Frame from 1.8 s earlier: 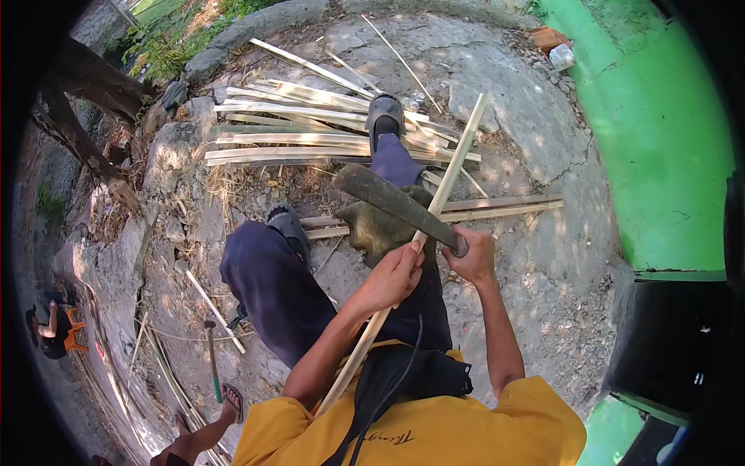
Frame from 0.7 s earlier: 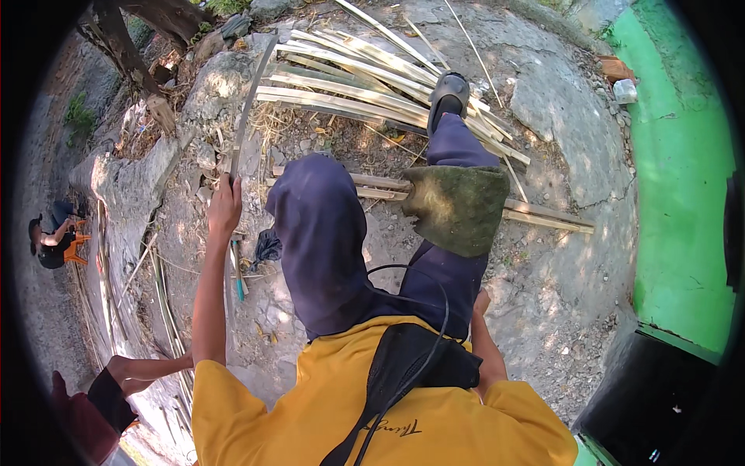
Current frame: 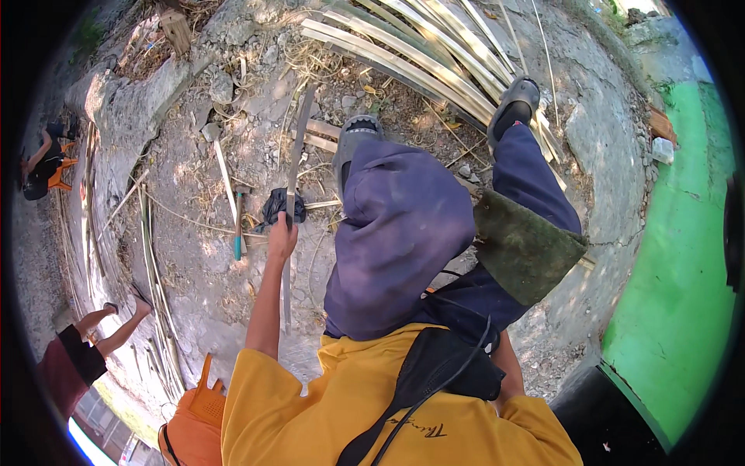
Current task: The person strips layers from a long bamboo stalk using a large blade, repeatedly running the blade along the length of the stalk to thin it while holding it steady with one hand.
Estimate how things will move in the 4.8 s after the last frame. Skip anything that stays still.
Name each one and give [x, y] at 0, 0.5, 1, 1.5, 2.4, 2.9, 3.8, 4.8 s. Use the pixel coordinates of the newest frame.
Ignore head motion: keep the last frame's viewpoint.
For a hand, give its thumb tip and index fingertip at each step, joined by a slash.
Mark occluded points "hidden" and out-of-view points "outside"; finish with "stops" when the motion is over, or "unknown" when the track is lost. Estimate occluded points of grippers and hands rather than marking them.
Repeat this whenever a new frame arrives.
hammer with teal grip: [239, 221] [239, 221] [239, 221] [238, 229] [233, 203] [228, 162] [455, 26] [470, 30]
black plastic bag: [283, 207] [283, 207] [283, 207] [264, 198] [259, 226] [261, 189] [503, 58] [460, 65]
orange plastic stool: hidden [325, 309] [325, 309] [325, 309] hidden hidden [413, 365] hidden
left hand: [295, 222]/[286, 214] [280, 211]/[275, 205] [253, 223]/[237, 218] [239, 205]/[243, 214] [236, 182]/[240, 190] [230, 141]/[234, 150] [406, 48]/[407, 41] [442, 38]/[422, 38]
right hand: [477, 315]/[482, 318] [481, 330]/[485, 332] [485, 344]/[489, 347] [471, 346]/[475, 348] [435, 339]/[437, 341] [417, 326]/[418, 328] [400, 378]/[402, 381] [506, 196]/[513, 188]

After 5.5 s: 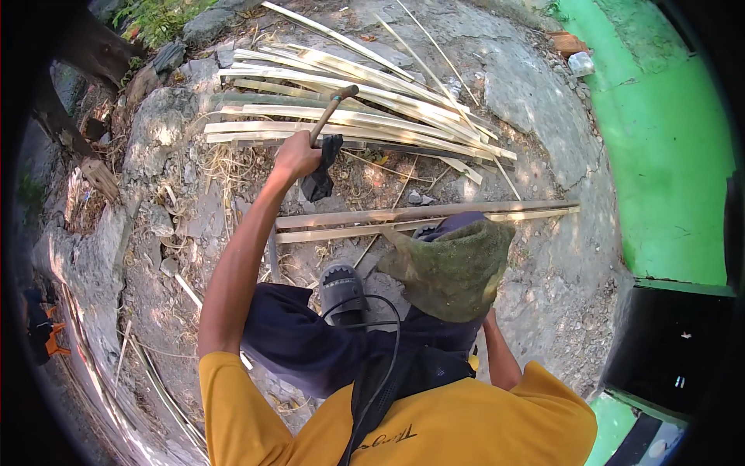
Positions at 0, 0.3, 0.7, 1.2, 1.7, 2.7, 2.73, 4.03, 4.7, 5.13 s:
hammer with teal grip: [318, 128] [360, 139] [390, 145] [368, 147] [360, 159] [260, 260] [257, 262] [223, 283] [220, 259] [230, 230]
black plastic bag: [320, 170] [358, 174] [381, 183] [370, 186] [368, 201] [293, 283] [291, 286] [262, 308] [260, 291] [267, 272]
narrow split bamboo length: [425, 224] [425, 224] [425, 224] [425, 224] [425, 224] [414, 227] [414, 227] [362, 234] [353, 247] [364, 278]
wide split bamboo length: [419, 212] [419, 212] [419, 212] [419, 212] [419, 212] [414, 221] [414, 220] [384, 220] [410, 235] [410, 235]
orange plastic stool: hidden [472, 397] [467, 402] [482, 379] stops
left hand: [318, 146]/[310, 146] [351, 157]/[346, 151] [377, 166]/[372, 162] [367, 167]/[353, 167] [350, 181]/[351, 171] [269, 285]/[256, 278] [269, 289]/[255, 282] [239, 309]/[221, 304] [232, 289]/[213, 277] [236, 266]/[219, 243]
right hand: [469, 300]/[487, 298] [463, 317]/[480, 316] [460, 325]/[474, 323] [500, 338]/[507, 330] [494, 236]/[496, 213] [472, 222]/[469, 209] [472, 222]/[469, 209] [465, 198]/[462, 178] [422, 217]/[418, 209] [435, 252]/[430, 243]

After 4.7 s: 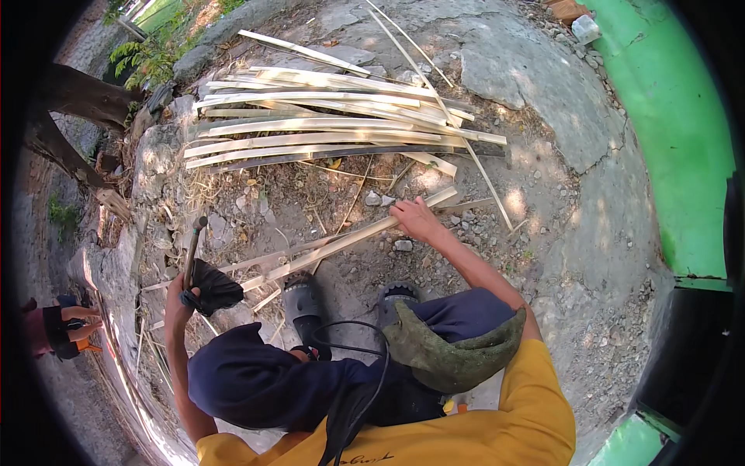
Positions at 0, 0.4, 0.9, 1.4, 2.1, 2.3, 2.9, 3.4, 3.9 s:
hammer with teal grip: [191, 259] [187, 235] [300, 159] [317, 174] [275, 204] [267, 199] [301, 208] [316, 218] [427, 233]
black plastic bag: [214, 288] [202, 270] [291, 195] [316, 192] [293, 215] stops
narrow split bamboo length: [320, 253] [324, 284] [320, 288] [287, 295] stops
dark flat bamboo strip: [355, 151] [355, 151] [355, 151] [355, 151] [355, 151] [355, 151] [348, 167] [392, 165] [400, 168]
left hand: [197, 284]/[187, 273] [188, 264]/[180, 245] [277, 186]/[277, 174] [306, 183]/[305, 174] [276, 213]/[269, 200] [278, 211]/[259, 202] [299, 216]/[283, 216] [315, 227]/[301, 230] [416, 241]/[403, 227]
right hand: [401, 220]/[394, 212] [411, 260]/[404, 250] [397, 272]/[390, 258] [445, 217]/[458, 200] [453, 208]/[460, 196] [443, 177]/[438, 162] [391, 165]/[389, 160] [452, 174]/[452, 166] [436, 197]/[422, 199]

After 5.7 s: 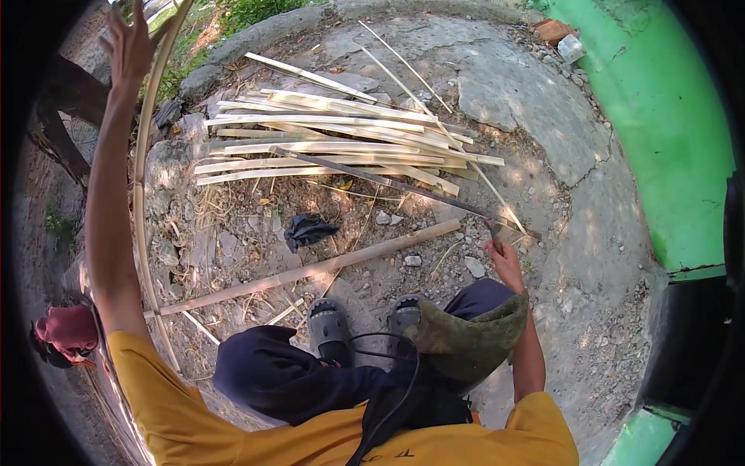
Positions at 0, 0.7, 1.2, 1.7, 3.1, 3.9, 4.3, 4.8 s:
machete: hidden hidden hidden hidden [524, 299] [531, 172] [413, 221] [443, 200]
hammer with teal grip: [498, 245] [481, 281] [484, 289] [521, 290] [516, 292] stops
narrow split bamboo length: [140, 175] [210, 196] stops
wide split bamboo length: [309, 270] [309, 270] [313, 269] [328, 263] [337, 250] [344, 266] [344, 282] [347, 286]
left hand: [169, 3]/outside [289, 253]/[301, 246] [316, 279]/[316, 257] [310, 268]/[311, 263] [318, 260]/[315, 257] [354, 267]/[346, 260] [351, 281]/[352, 273] [241, 319]/[240, 324]
right hand: [490, 240]/[486, 246] [482, 280]/[488, 279] [479, 290]/[485, 285] [519, 289]/[524, 283] [517, 354]/[513, 357] [496, 219]/[503, 221] [436, 258]/[442, 244] [466, 250]/[475, 238]

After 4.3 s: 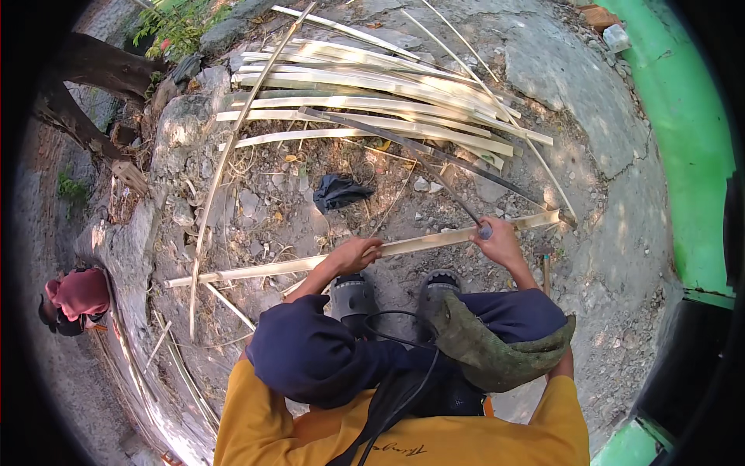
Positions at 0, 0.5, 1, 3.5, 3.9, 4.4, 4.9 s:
machete: [451, 192] [485, 173] [554, 165] [438, 228] [424, 220] [431, 204] [422, 206]
wide split bamboo length: [372, 252] [375, 257] [405, 244] hidden [339, 284] [374, 278] [364, 287]
left hand: [379, 251]/[380, 243] [257, 285]/[256, 291] [287, 262]/[292, 262] unknown
right hand: [472, 234]/[479, 220] [504, 230]/[514, 217] [572, 205]/[581, 197] [447, 267]/[450, 263] [451, 270]/[453, 265] [458, 257]/[459, 250] [454, 259]/[455, 251]

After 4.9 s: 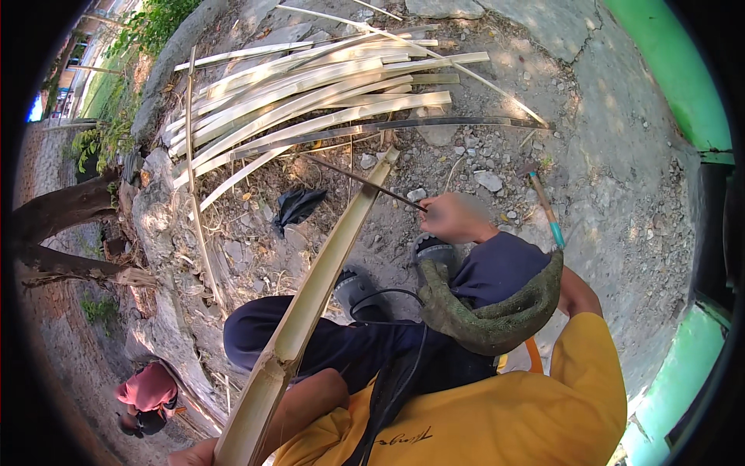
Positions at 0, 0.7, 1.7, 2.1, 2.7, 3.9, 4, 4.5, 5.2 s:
machete: [370, 184] [379, 180] [365, 194] [359, 194] [387, 176] [377, 169] [374, 169] [371, 173] [382, 167]
wide split bamboo length: [306, 309] [310, 305] [291, 310] [288, 316] [294, 313] [286, 317] [284, 318] [292, 309] [296, 302]
left hand: outside outside outside outside outside outside/[164, 430] outside/[168, 422] outside/[224, 440] [201, 459]/[224, 442]
right hand: [424, 223]/[425, 212] [425, 219]/[424, 207] [419, 222]/[420, 212] [416, 220]/[417, 207] [420, 211]/[424, 204] [419, 198]/[420, 189] [418, 198]/[419, 189] [418, 204]/[422, 197] [416, 204]/[418, 195]

